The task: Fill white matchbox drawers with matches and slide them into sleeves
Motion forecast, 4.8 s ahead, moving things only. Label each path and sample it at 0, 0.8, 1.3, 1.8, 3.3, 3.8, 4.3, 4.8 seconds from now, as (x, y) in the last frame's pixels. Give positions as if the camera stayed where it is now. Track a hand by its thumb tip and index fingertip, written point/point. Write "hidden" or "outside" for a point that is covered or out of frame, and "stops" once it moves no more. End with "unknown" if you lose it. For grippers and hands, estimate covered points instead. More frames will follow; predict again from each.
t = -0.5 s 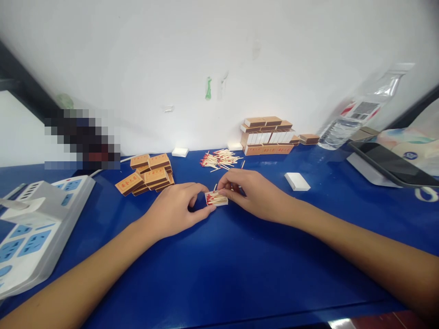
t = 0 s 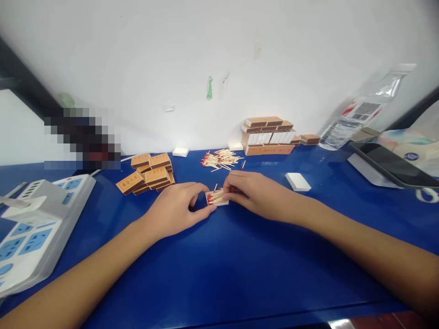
right hand: (225, 195)/(229, 198) (221, 197)/(224, 200) (225, 190)/(218, 198) (219, 197)/(221, 198) (223, 196)/(226, 199) (226, 197)/(233, 198) (222, 196)/(225, 199) (216, 203)/(218, 206)

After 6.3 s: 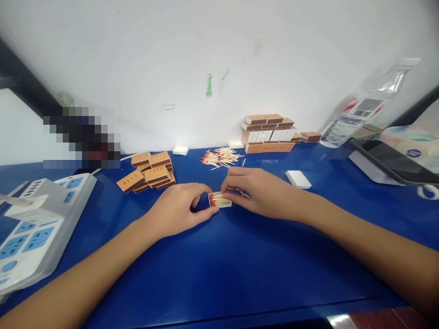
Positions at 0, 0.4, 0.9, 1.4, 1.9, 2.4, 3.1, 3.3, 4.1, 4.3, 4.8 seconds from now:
white matchbox drawer: (219, 199) (218, 200) (220, 200) (218, 200) (220, 200) (220, 197) (218, 196) (218, 197) (218, 197) (218, 197) (224, 182)
brown matchbox sleeve: (297, 136) (297, 136) (297, 136) (297, 136) (297, 136) (297, 136) (297, 136) (288, 141) (213, 177) (198, 166) (204, 169)
small bunch of red-tipped matches: (237, 192) (229, 193) (229, 188) (227, 194) hidden hidden (232, 188) stops
left hand: (217, 209)/(212, 199) (217, 208)/(211, 199) (217, 208)/(212, 198) (217, 208)/(211, 200) (217, 208)/(211, 199) (216, 206)/(211, 197) (214, 204)/(209, 192) (214, 205)/(209, 182) (208, 188)/(206, 172) (197, 178)/(194, 159) (200, 179)/(200, 165)
right hand: (226, 195)/(226, 199) (223, 198)/(224, 199) (238, 198)/(243, 198) (220, 198)/(226, 201) (224, 195)/(224, 199) (226, 185)/(221, 189) (290, 130)/(292, 127) unknown

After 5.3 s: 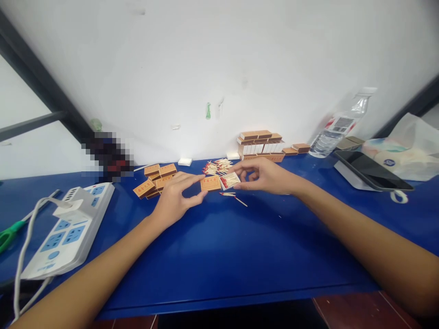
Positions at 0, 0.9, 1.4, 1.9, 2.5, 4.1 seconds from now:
white matchbox drawer: (230, 181) (230, 176) (222, 169) hidden hidden hidden
brown matchbox sleeve: (211, 184) (213, 180) (210, 174) (194, 165) (156, 169) (152, 170)
left hand: (205, 191)/(207, 177) (208, 188)/(208, 177) (204, 184)/(202, 172) (187, 172)/(186, 162) (165, 170)/(160, 164) unknown
right hand: (235, 188)/(227, 176) (233, 182)/(227, 171) (223, 177)/(220, 158) (223, 184)/(221, 167) (224, 182)/(230, 180) (226, 181)/(231, 183)

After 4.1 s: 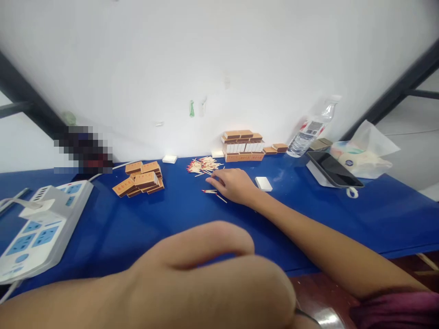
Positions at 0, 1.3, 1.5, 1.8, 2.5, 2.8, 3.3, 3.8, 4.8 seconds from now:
white matchbox drawer: (263, 184) (263, 184) (263, 185) (263, 188) (198, 204) (198, 202) stops
small bunch of red-tipped matches: (209, 192) (209, 192) (209, 192) (209, 192) (207, 192) (207, 193) (210, 192) (206, 191) (200, 200)
red-tipped match: (222, 198) (222, 198) (222, 198) (222, 198) (222, 198) (222, 198) (222, 198) (222, 198) (214, 192)
right hand: (208, 181)/(214, 182) (213, 177)/(219, 178) (227, 169)/(235, 171) (252, 182)/(267, 182) (206, 191)/(206, 189) (209, 193)/(212, 192) (211, 190)/(215, 193) (209, 190)/(214, 192) (216, 192)/(222, 196)

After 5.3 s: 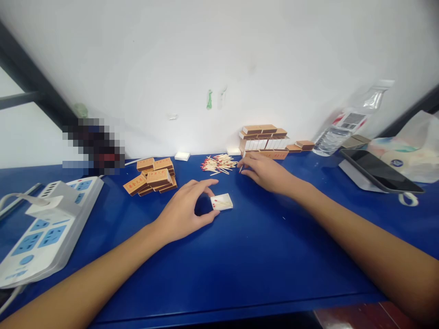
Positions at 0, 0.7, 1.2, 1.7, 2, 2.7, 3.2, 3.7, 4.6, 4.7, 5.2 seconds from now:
white matchbox drawer: (222, 202) (217, 198) (209, 192) (210, 193) (213, 198) stops
red-tipped match: (241, 167) (222, 173) hidden hidden hidden hidden hidden hidden hidden hidden hidden
small bunch of red-tipped matches: hidden hidden (210, 165) (223, 170) (218, 189) (218, 198) (219, 199) (220, 199) hidden hidden hidden
left hand: (216, 209)/(220, 183) (212, 206)/(215, 177) (206, 202)/(209, 175) (207, 202)/(208, 175) (211, 206)/(213, 177) (214, 207)/(217, 178) (213, 208)/(217, 178) (212, 207)/(216, 178) stops
right hand: (242, 171)/(239, 171) (220, 179)/(222, 181) (208, 169)/(214, 171) (223, 172)/(229, 174) (220, 188)/(225, 191) (224, 197)/(226, 200) (224, 197)/(227, 199) (228, 195)/(231, 197) (226, 184)/(230, 187) (222, 190)/(226, 192) (221, 184)/(224, 187)

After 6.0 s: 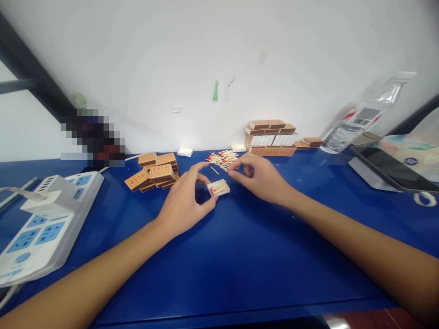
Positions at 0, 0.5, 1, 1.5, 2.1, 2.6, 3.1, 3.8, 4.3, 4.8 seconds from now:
left hand: (213, 196)/(212, 164) (214, 198)/(213, 167) (212, 196)/(211, 166) (212, 196)/(211, 166) (212, 196)/(211, 167) (215, 200)/(216, 168) (215, 200)/(215, 169) (214, 200)/(217, 171) (216, 200)/(213, 192) (216, 200)/(213, 193)
right hand: (229, 173)/(230, 173) (233, 171)/(238, 174) (225, 172)/(228, 174) (230, 174)/(232, 176) (225, 176)/(230, 178) (223, 189)/(225, 189) (226, 187)/(228, 191) (223, 183)/(225, 186) (224, 167)/(229, 170) (214, 167)/(220, 169)

